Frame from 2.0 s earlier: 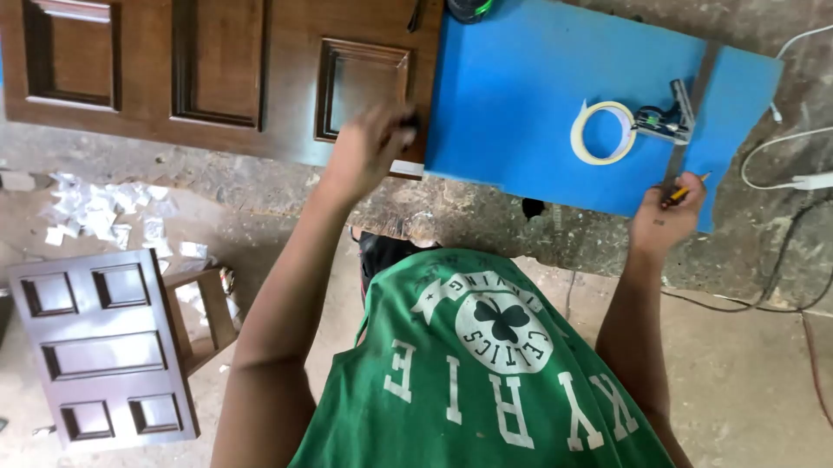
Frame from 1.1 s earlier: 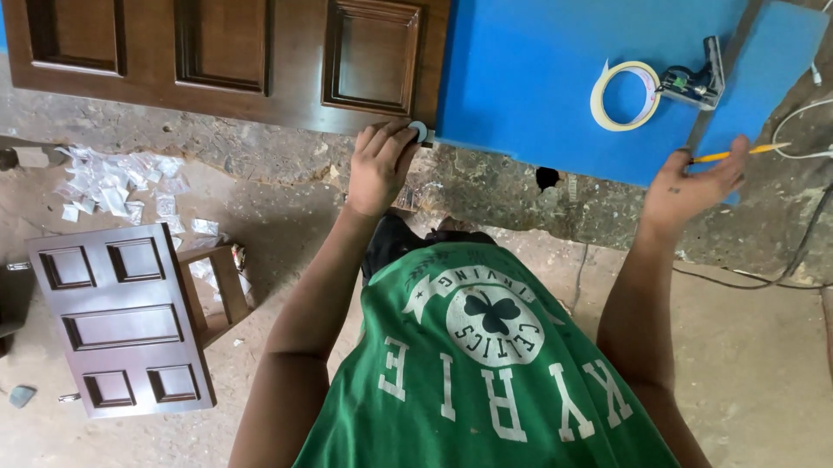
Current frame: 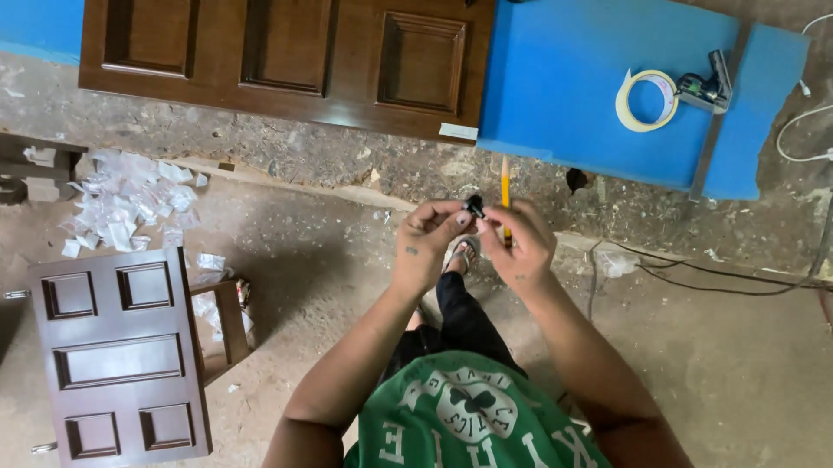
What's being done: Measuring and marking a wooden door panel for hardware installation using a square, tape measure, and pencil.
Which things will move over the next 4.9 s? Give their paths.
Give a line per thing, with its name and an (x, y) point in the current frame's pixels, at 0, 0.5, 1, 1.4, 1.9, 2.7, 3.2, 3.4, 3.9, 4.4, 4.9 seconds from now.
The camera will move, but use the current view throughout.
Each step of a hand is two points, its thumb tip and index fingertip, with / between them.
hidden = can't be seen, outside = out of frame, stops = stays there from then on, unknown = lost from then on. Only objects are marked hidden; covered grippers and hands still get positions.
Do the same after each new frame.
yellow pencil: (505, 202) (543, 105) (501, 75) (506, 88) (500, 88) (501, 83) (521, 83) (522, 74) (528, 74) (534, 74) (539, 81)
round black knob: (474, 207) (470, 120) (462, 130) (464, 133) (463, 135) (466, 130) stops
left hand: (471, 215)/(467, 203) (464, 127)/(468, 115) (454, 138)/(462, 127) (458, 140)/(461, 132) (458, 144)/(462, 135) (434, 128)/(452, 120) (441, 125)/(449, 110) (441, 148)/(437, 137) (455, 150)/(457, 136) (453, 148)/(462, 136) (467, 143)/(476, 119)
right hand: (480, 217)/(485, 207) (523, 127)/(523, 122) (498, 101)/(495, 94) (497, 113)/(497, 83) (489, 118)/(490, 89) (492, 112)/(491, 89) (503, 115)/(511, 86) (505, 106)/(513, 76) (511, 101)/(520, 75) (515, 101)/(526, 75) (520, 99)/(533, 77)

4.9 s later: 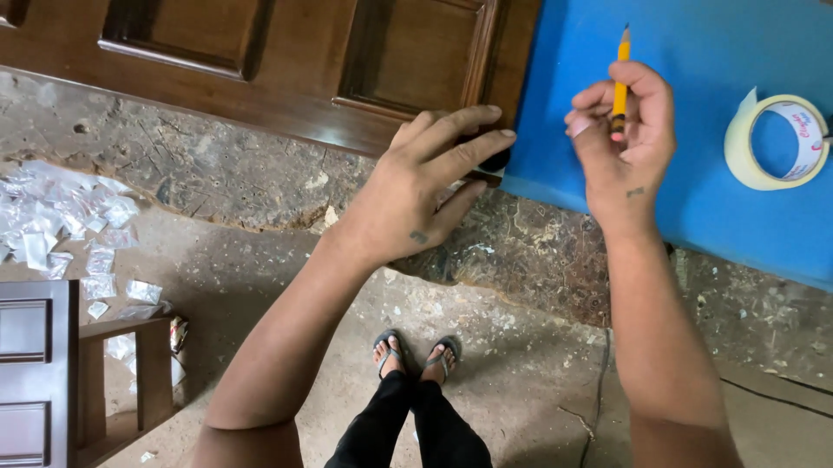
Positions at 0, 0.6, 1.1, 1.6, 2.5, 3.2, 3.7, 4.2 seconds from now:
yellow pencil: (621, 83) (571, 185) (556, 197) (548, 192) (543, 193) (550, 196) (578, 175) (577, 166)
round black knob: (495, 152) (416, 121) (414, 125) (419, 129) (417, 132) (425, 137) (452, 144) (473, 135)
left hand: (483, 180)/(508, 135) (421, 133)/(417, 111) (427, 135)/(427, 108) (432, 136)/(432, 111) (427, 137)/(427, 114) (435, 140)/(435, 117) (457, 154)/(459, 130) (465, 147)/(483, 119)
right hand: (579, 114)/(612, 73) (540, 175)/(533, 166) (525, 174)/(527, 179) (526, 172)/(524, 179) (520, 171)/(519, 180) (526, 174)/(524, 182) (570, 153)/(562, 155) (563, 139)/(560, 149)

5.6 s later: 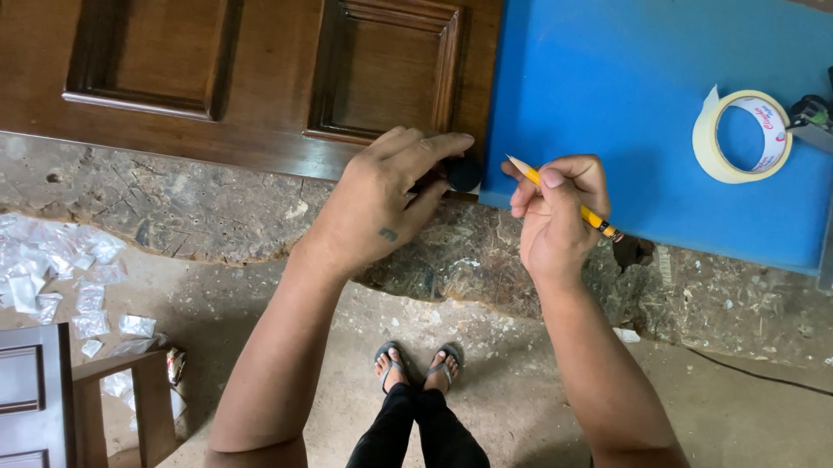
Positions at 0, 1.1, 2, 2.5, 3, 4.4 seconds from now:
yellow pencil: (564, 198) (558, 317) (528, 282) (538, 250) hidden (530, 271)
round black knob: (463, 172) (457, 153) stops
left hand: (442, 181)/(467, 137) outside (217, 167)/(175, 151) (224, 183)/(180, 163) (195, 226)/(192, 198) (209, 202)/(186, 173)
right hand: (548, 175)/(545, 178) (539, 291)/(561, 261) (518, 268)/(523, 238) (534, 253)/(523, 222) (507, 261)/(522, 236) (521, 252)/(530, 226)

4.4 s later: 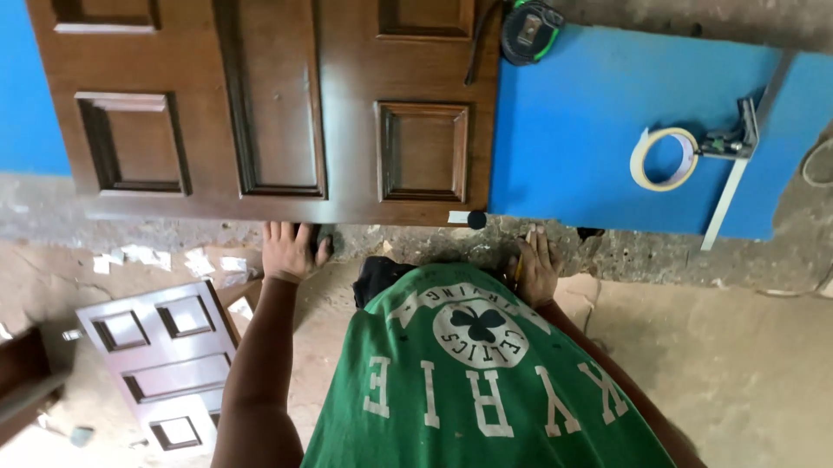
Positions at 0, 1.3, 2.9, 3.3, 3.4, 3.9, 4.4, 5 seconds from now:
yellow pencil: (518, 266) (477, 325) hidden hidden hidden hidden hidden (681, 142)
left hand: (324, 240)/(305, 222) (391, 341)/(384, 324) unknown
right hand: (513, 254)/(519, 238) (462, 322)/(468, 305) (599, 405)/(594, 402) (610, 398)/(606, 393) (607, 403)/(602, 400) (608, 399)/(598, 397) (664, 333)/(654, 323) (622, 193)/(658, 146)

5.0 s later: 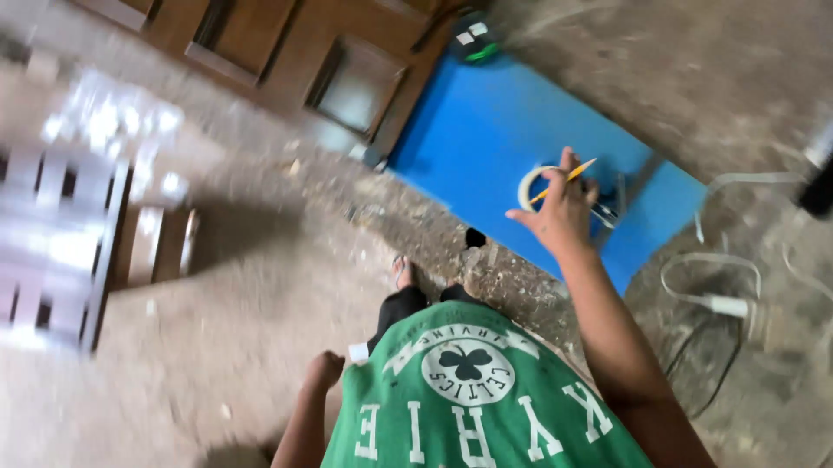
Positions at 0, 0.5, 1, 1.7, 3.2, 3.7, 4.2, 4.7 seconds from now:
yellow pencil: (564, 181) (547, 118) (551, 116) (544, 111) (542, 113) (545, 112) (541, 106) (532, 118)
roll of masking tape: (543, 190) (526, 129) (525, 133) (525, 124) (516, 122) (515, 117) (511, 110) (498, 123)
left hand: (345, 353)/(337, 363) (381, 395)/(362, 394) (391, 381)/(384, 386) (331, 272)/(311, 250) (326, 211)/(307, 159) (327, 211)/(308, 159) (323, 212)/(311, 160) (321, 208)/(307, 152)
right hand: (510, 213)/(545, 176) (484, 141)/(523, 113) (502, 126)/(528, 114) (498, 121)/(521, 118) (515, 114)/(514, 112) (514, 112)/(520, 99) (512, 107)/(521, 88) (502, 116)/(513, 99)

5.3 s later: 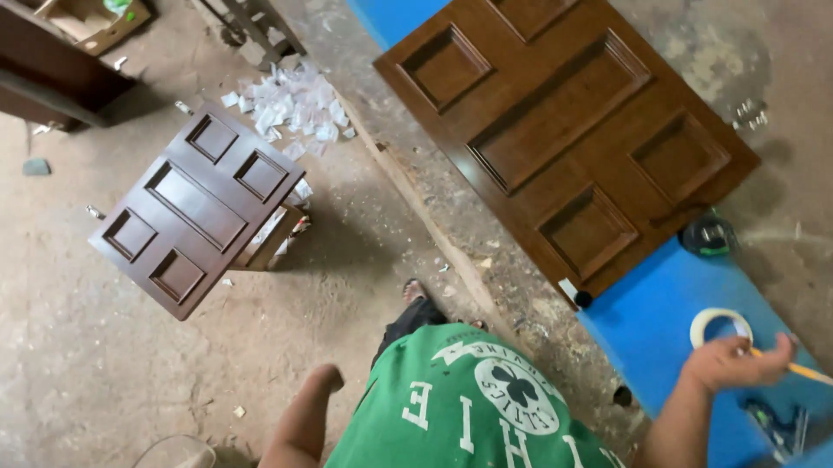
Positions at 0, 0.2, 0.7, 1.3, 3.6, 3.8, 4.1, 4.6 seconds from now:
yellow pencil: (797, 369) (744, 319) (569, 154) (549, 38) outside outside outside outside
orange and black cordless drill: hidden hidden hidden outside hidden hidden (780, 230) (751, 228)
left hand: (341, 382)/(336, 383) (333, 390)/(324, 383) (259, 284)/(264, 277) (253, 105)/(260, 101) unknown
right hand: (748, 347)/(782, 332) (789, 339)/(792, 323) (553, 146)/(582, 119) (523, 52)/(529, 36) outside unknown

